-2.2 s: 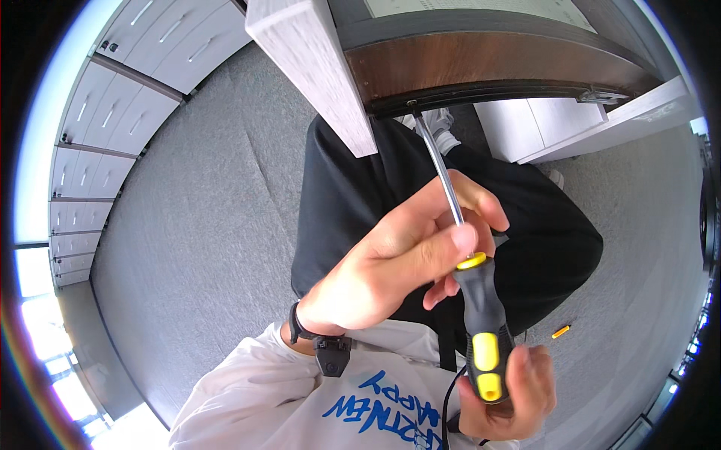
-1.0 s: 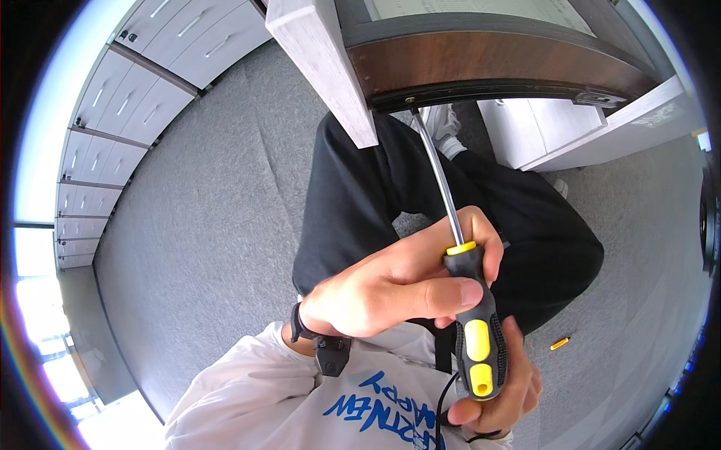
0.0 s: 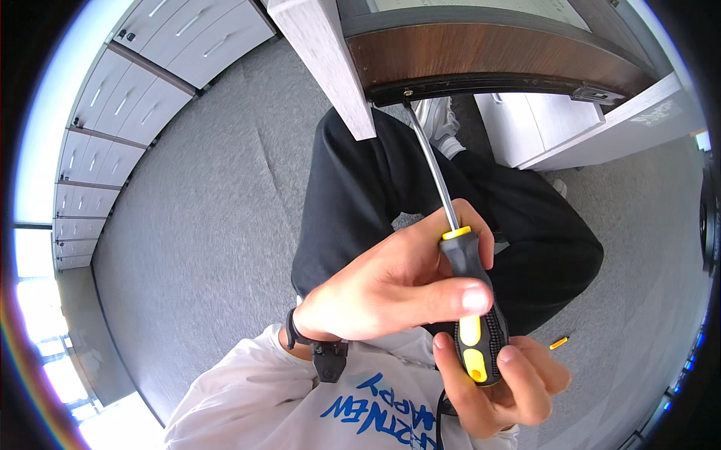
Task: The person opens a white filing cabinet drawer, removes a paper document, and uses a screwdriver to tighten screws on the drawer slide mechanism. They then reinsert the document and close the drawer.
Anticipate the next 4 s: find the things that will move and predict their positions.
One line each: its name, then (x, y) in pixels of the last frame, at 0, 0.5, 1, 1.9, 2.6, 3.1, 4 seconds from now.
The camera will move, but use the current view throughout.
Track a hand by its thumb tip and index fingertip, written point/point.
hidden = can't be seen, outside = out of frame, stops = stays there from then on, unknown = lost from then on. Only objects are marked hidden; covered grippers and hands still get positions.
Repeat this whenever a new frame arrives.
black and yellow screwdriver: (462, 250) (463, 275) (460, 261) (468, 246) (457, 246) (456, 232) (457, 231)
small brass screw: (408, 93) (408, 93) (407, 93) (417, 91) (418, 89) (418, 82) (420, 78)
left hand: (489, 297)/(485, 257) (489, 300)/(479, 285) (481, 282)/(477, 269) (501, 262)/(484, 262) (483, 261)/(476, 257) (491, 265)/(472, 252) (470, 263)/(476, 242)
right hand: (439, 346)/(442, 352) (421, 375)/(485, 329) (430, 356)/(485, 314) (419, 386)/(485, 328) (430, 412)/(520, 327) (419, 361)/(450, 334) (416, 378)/(472, 310)

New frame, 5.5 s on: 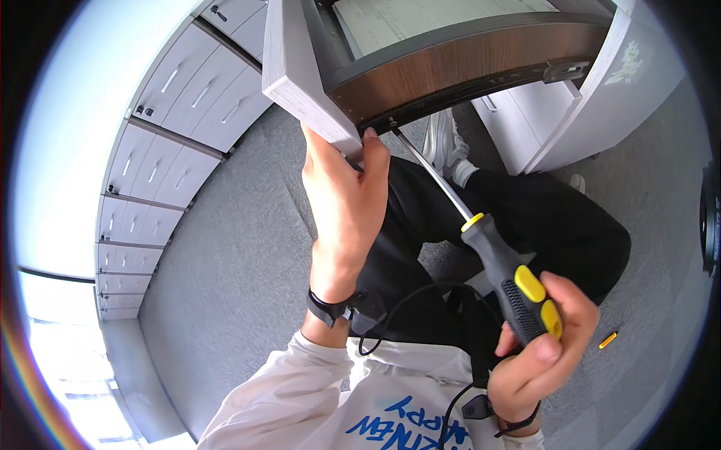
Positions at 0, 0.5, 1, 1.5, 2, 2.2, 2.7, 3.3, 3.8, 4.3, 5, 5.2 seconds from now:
black and yellow screwdriver: (482, 236) (452, 248) (467, 243) (436, 267) (453, 265) (467, 257) (458, 270) (439, 276) (453, 276) (491, 293) (554, 282) (551, 283)
white-fronted wooden drawer: (434, 51) (431, 49) (433, 49) (430, 45) (430, 47) (430, 49) (426, 48) (418, 50) (418, 50) (412, 47) (422, 48) (425, 43)
small brass screw: (392, 124) (394, 120) (393, 122) (392, 125) (396, 124) (395, 123) (393, 127) (388, 128) (385, 131) (362, 144) stops
left hand: (369, 134)/(330, 107) (372, 130)/(328, 108) (371, 134)/(331, 115) (370, 136)/(325, 112) (372, 134)/(328, 111) (371, 133)/(328, 112) (371, 138)/(327, 116) (367, 144)/(323, 121) (365, 147)/(319, 124) (357, 162)/(314, 139) (363, 150)/(366, 134) (361, 149)/(363, 132)
right hand: (522, 347)/(539, 282) (448, 354)/(482, 316) (444, 395)/(537, 297) (418, 354)/(445, 334) (447, 346)/(434, 336) (440, 379)/(532, 302) (439, 349)/(502, 336) (426, 405)/(429, 384) (437, 394)/(466, 357) (466, 426)/(464, 415) (538, 367)/(546, 378) (539, 366)/(548, 378)

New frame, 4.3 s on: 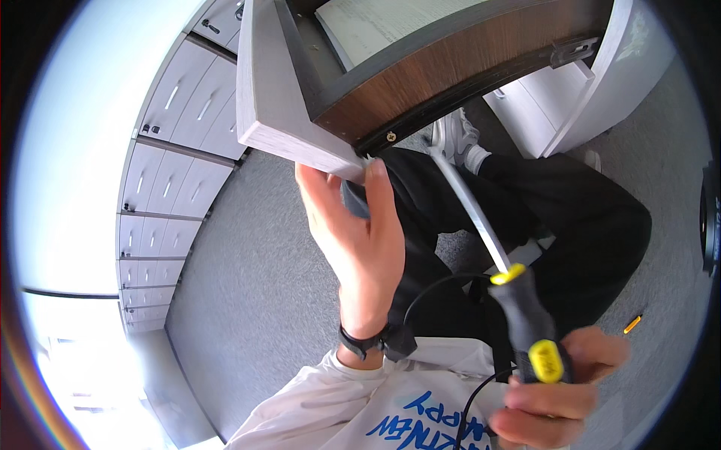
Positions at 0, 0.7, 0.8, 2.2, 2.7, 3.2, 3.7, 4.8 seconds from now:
black and yellow screwdriver: (515, 291) (577, 272) (574, 273) (573, 281) (642, 258) (625, 287) hidden hidden
white-fronted wooden drawer: (415, 43) (412, 44) (412, 40) (447, 22) (418, 42) (411, 42) stops
left hand: (372, 164)/(325, 145) (376, 152)/(377, 136) (374, 150)/(374, 134) (356, 162)/(355, 158) (363, 170)/(305, 141) (371, 156)/(343, 146) (380, 158)/(338, 141) (399, 162)/(358, 136)
right hand: (492, 425)/(490, 415) (563, 359)/(570, 372) (564, 359)/(572, 371) (589, 337)/(614, 316) (645, 281)/(642, 283) (623, 286)/(630, 280) (600, 265)/(613, 243) (408, 161)/(403, 167)

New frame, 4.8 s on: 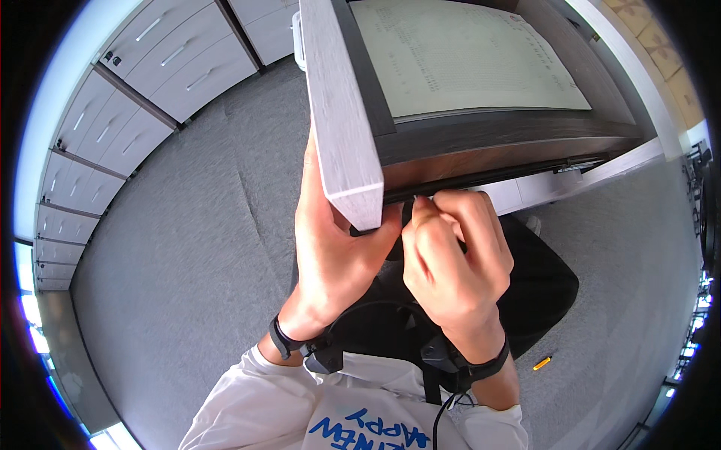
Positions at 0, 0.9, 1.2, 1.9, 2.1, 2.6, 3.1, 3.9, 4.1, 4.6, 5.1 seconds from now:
white-fronted wooden drawer: (462, 96) (480, 80) (481, 73) (486, 79) (487, 79) (492, 78) (531, 71) (549, 69) (547, 69) (537, 67) (534, 73)
white filing cabinet: (620, 152) (620, 152) (620, 152) (620, 152) (620, 152) (620, 152) (620, 152) (620, 152) (620, 152) (601, 79) (602, 86)
left hand: (401, 202)/(368, 161) (389, 231)/(364, 177) (402, 225)/(380, 166) (404, 218)/(385, 177) (406, 217)/(386, 180) (418, 214)/(409, 182) (475, 197)/(488, 101) (501, 169)/(546, 100) (482, 128)/(525, 97) outside outside
right hand: (421, 210)/(423, 219) (664, 95)/(664, 95) (654, 94)/(651, 91) (656, 91)/(657, 92) (653, 89)/(652, 89) (660, 96)/(657, 88) (660, 143)/(661, 115) (633, 138)/(660, 108) (627, 138)/(660, 110) (640, 143)/(655, 118) (648, 161)/(658, 130)

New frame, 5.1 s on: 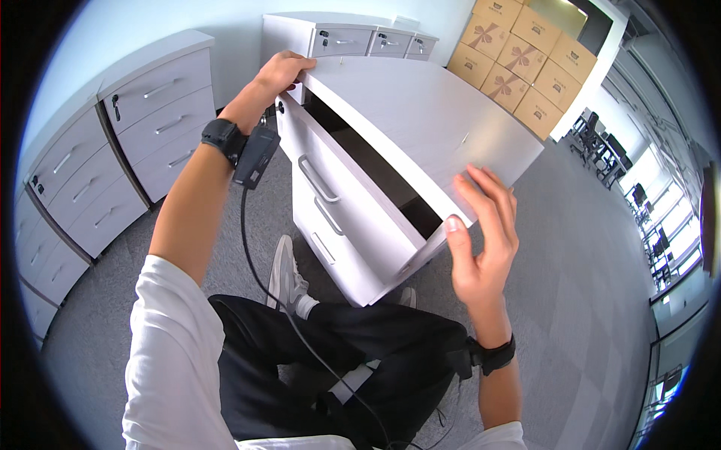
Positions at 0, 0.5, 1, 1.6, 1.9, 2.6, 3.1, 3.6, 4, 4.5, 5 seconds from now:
white-fronted wooden drawer: (351, 180) (393, 191) (410, 180) (414, 178) (432, 186) (449, 172) (424, 202) (438, 186) (441, 163) (435, 154) (435, 154)
white filing cabinet: (400, 174) (401, 186) (402, 173) (393, 161) (372, 173) (347, 164) (348, 158) (333, 154) (331, 161) (327, 155) (319, 147)
left hand: (315, 60)/(307, 66) (318, 79)/(299, 79) (321, 90)/(325, 85) (369, 113)/(346, 121) (401, 143)/(386, 143) (439, 166)/(432, 157) (280, 74)/(273, 64) (282, 86)/(273, 67) (288, 93)/(281, 63) (269, 101)/(276, 66) (245, 91)/(239, 61)
right hand: (455, 220)/(460, 187) (528, 205)/(519, 179) (523, 165)/(517, 148) (469, 137)/(469, 144) (477, 132)/(486, 164) (458, 114)/(458, 135) (403, 157)/(433, 124) (432, 141)/(440, 110) (439, 124)/(440, 99) (436, 112)/(438, 90) (438, 113)/(438, 91)

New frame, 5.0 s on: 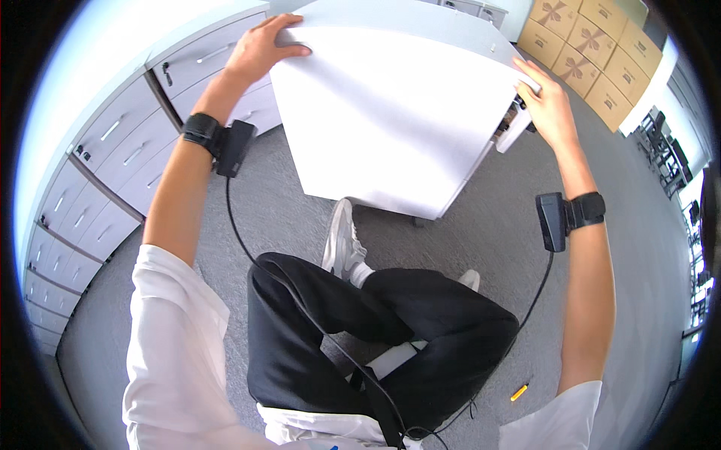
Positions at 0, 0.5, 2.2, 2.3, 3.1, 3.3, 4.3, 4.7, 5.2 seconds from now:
white-fronted wooden drawer: (513, 126) (500, 102) (418, 97) (413, 98) (282, 143) (246, 182) (204, 181) (208, 210) (241, 211)
white filing cabinet: (389, 107) (371, 93) (277, 131) (271, 133) (182, 174) (156, 191) (123, 232) stops
left hand: (306, 49)/(297, 20) (305, 51)/(289, 30) (175, 116)/(163, 90) (168, 120)/(156, 94) (76, 198)/(72, 179) (59, 217)/(59, 203) (150, 219)/(105, 204) (133, 250)/(94, 235) (124, 253)/(89, 238)
right hand: (516, 82)/(515, 58) (510, 70)/(508, 50) (415, 51)/(411, 26) (409, 52)/(405, 27) (245, 98)/(241, 73) (197, 143)/(184, 119) (239, 225)/(233, 201) (293, 251)/(290, 236) (403, 255)/(403, 246)

